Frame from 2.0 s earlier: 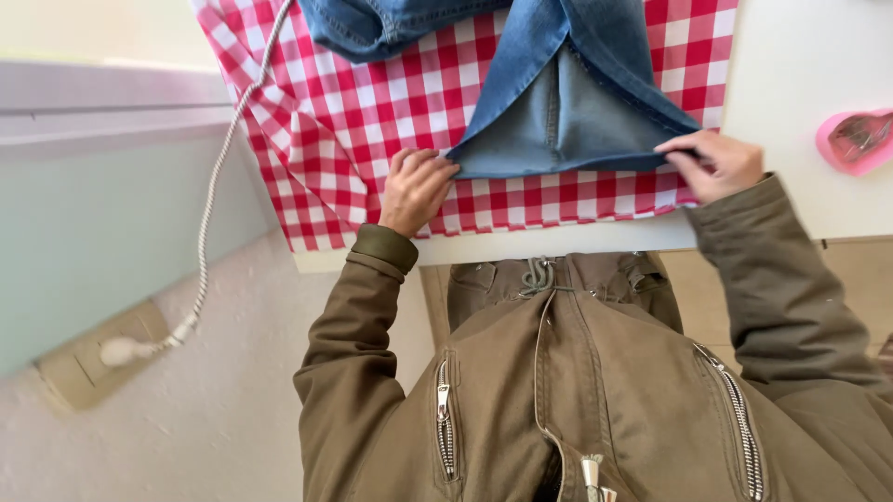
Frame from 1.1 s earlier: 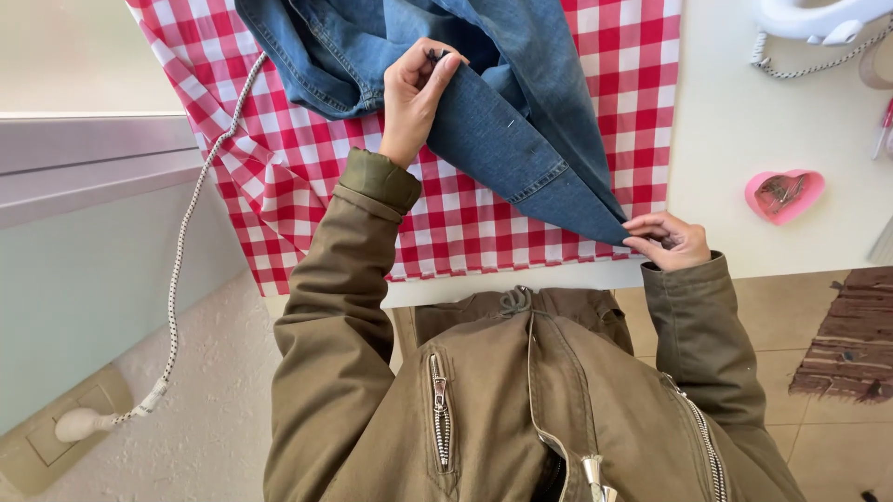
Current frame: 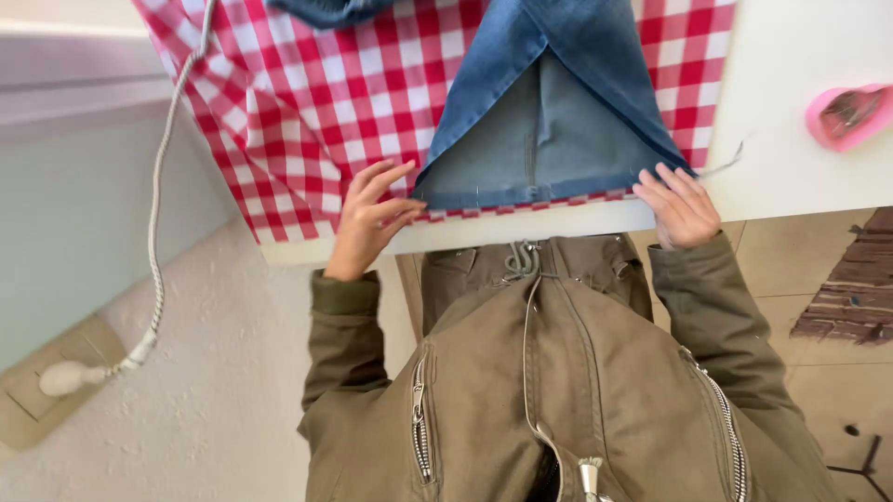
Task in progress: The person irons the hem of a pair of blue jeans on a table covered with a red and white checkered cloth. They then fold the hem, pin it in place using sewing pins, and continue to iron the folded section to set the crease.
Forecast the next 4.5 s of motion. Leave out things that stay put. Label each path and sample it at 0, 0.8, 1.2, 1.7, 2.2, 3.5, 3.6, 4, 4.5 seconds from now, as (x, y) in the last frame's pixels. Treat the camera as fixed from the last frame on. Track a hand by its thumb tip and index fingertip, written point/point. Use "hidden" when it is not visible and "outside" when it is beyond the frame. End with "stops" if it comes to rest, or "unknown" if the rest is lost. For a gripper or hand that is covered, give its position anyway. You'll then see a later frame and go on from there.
blue denim jeans: (544, 77) (548, 95) (531, 26) outside (438, 3) outside outside outside outside
left hand: (423, 223)/(424, 209) (456, 183)/(457, 144) outside outside outside outside outside (452, 141)/(445, 147) (383, 76)/(385, 97)
right hand: (659, 193)/(643, 185) (660, 170)/(686, 144) (705, 172)/(717, 166) (679, 128)/(675, 112) (650, 118)/(635, 110) (727, 183)/(732, 169) (681, 180)/(688, 165) (616, 177)/(626, 162) (609, 177)/(626, 165)

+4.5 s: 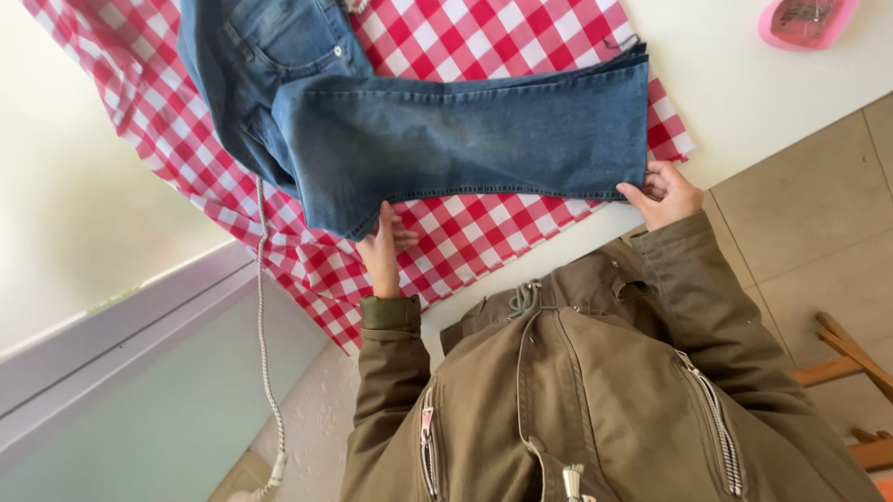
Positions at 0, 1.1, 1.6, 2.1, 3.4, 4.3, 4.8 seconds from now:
blue denim jeans: (377, 137) (344, 152) (336, 140) (331, 142) (334, 154) (316, 153) (326, 165)
left hand: (382, 208)/(392, 219) (608, 100)/(624, 66) (609, 92)/(613, 77) (610, 61)/(611, 46) (502, 122)/(488, 114) (399, 137)/(379, 133) (550, 195)/(565, 137)
right hand: (621, 184)/(634, 165) (629, 92)/(632, 83) (625, 100)/(631, 85) (623, 94)/(630, 84) (624, 87)/(634, 77) stops

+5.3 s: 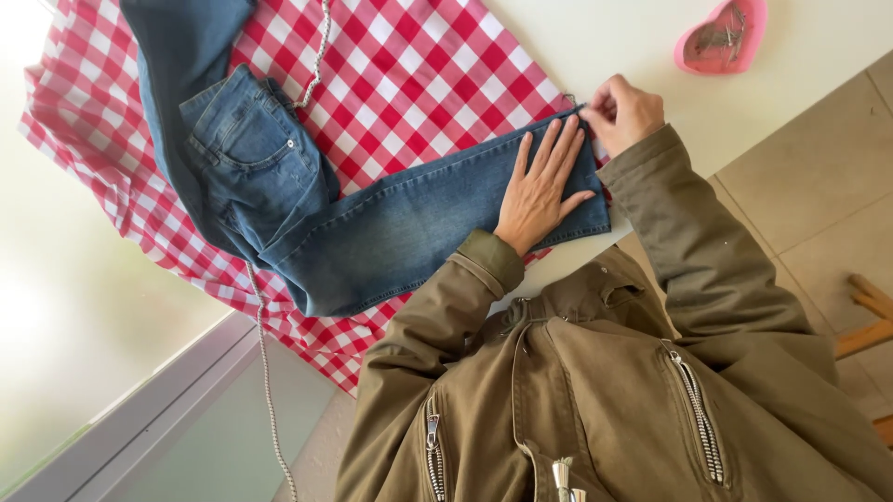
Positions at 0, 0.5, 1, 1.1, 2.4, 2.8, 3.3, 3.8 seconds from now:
blue denim jeans: (314, 223) (331, 222) (333, 216) (334, 217) (332, 225) (338, 209) (320, 217) (302, 266)
left hand: (596, 197)/(580, 130) (583, 184)/(578, 130) (572, 179)/(572, 128) (572, 182)/(570, 130) (554, 143)/(550, 125) (537, 170)/(537, 152) (469, 168)/(460, 150) (336, 234)/(329, 215)
right hand: (589, 108)/(600, 101) (604, 213)/(607, 207) (593, 234)/(597, 230) (589, 237)/(591, 235) (577, 239)/(594, 238) (576, 237)/(590, 231) (537, 285)/(555, 281) (366, 393)/(344, 390)

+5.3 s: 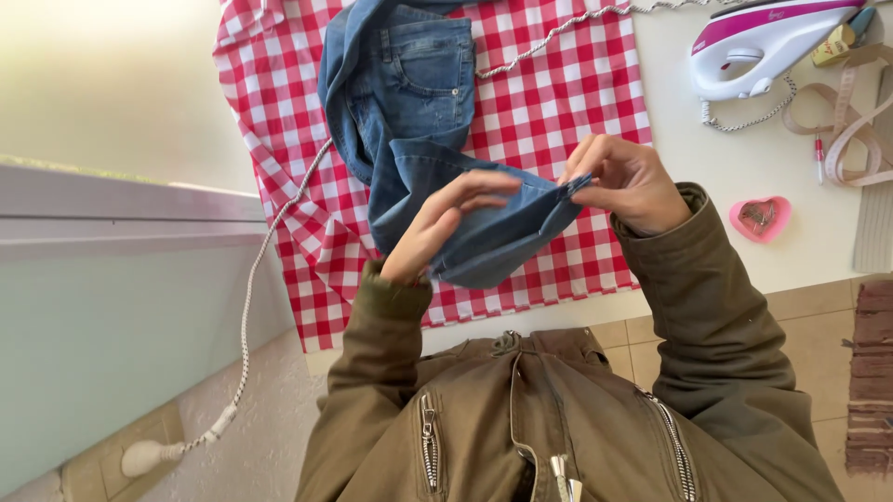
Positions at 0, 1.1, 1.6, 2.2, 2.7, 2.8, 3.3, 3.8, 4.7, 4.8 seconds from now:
blue denim jeans: (426, 160) (439, 165) (437, 157) (441, 160) (449, 155) (451, 151) (476, 113) (464, 141) (419, 149) (423, 146)
left hand: (464, 218)/(503, 181) (556, 178)/(543, 172) (609, 239)/(625, 204) (596, 236)/(607, 188) (578, 183)/(572, 157) (580, 182)/(571, 160) (596, 195)/(592, 173) (643, 326)/(679, 295) (505, 189)/(508, 173) (508, 185)/(508, 171)
right hand: (572, 197)/(573, 181) (648, 212)/(658, 212) (641, 208)/(654, 207) (642, 209)/(657, 207) (644, 207)/(658, 206) (645, 205)/(659, 204) (654, 215)/(666, 201) (711, 219)/(719, 203) (621, 292)/(627, 296) (625, 290)/(633, 293)

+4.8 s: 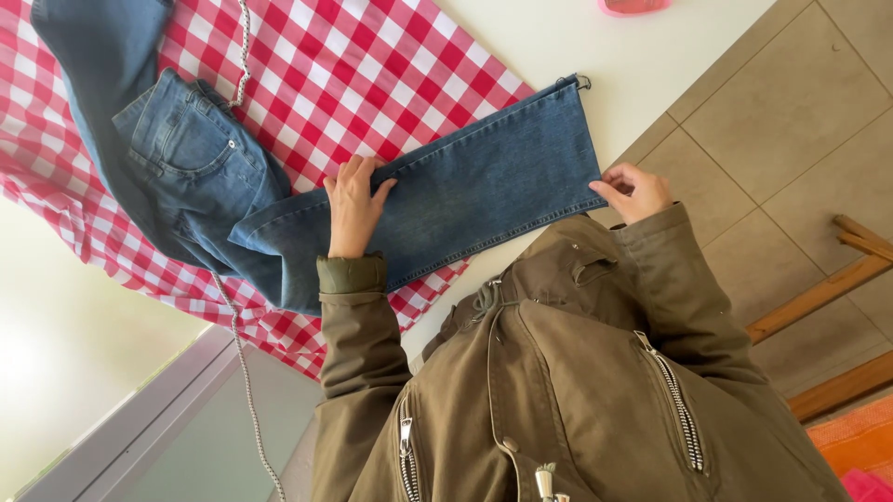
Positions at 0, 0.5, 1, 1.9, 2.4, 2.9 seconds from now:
blue denim jeans: (286, 212) (277, 213) (286, 211) (276, 210) (279, 217) (292, 250)
left hand: (394, 179)/(383, 166) (456, 128)/(453, 127) (509, 139)/(502, 109) (342, 224)/(329, 224) (444, 232)/(411, 194) outside/(603, 501)
right hand: (595, 182)/(607, 178) (553, 133)/(569, 115) (552, 252)/(548, 246) (552, 176)/(543, 169) (575, 173)/(581, 169) (572, 175)/(570, 165)

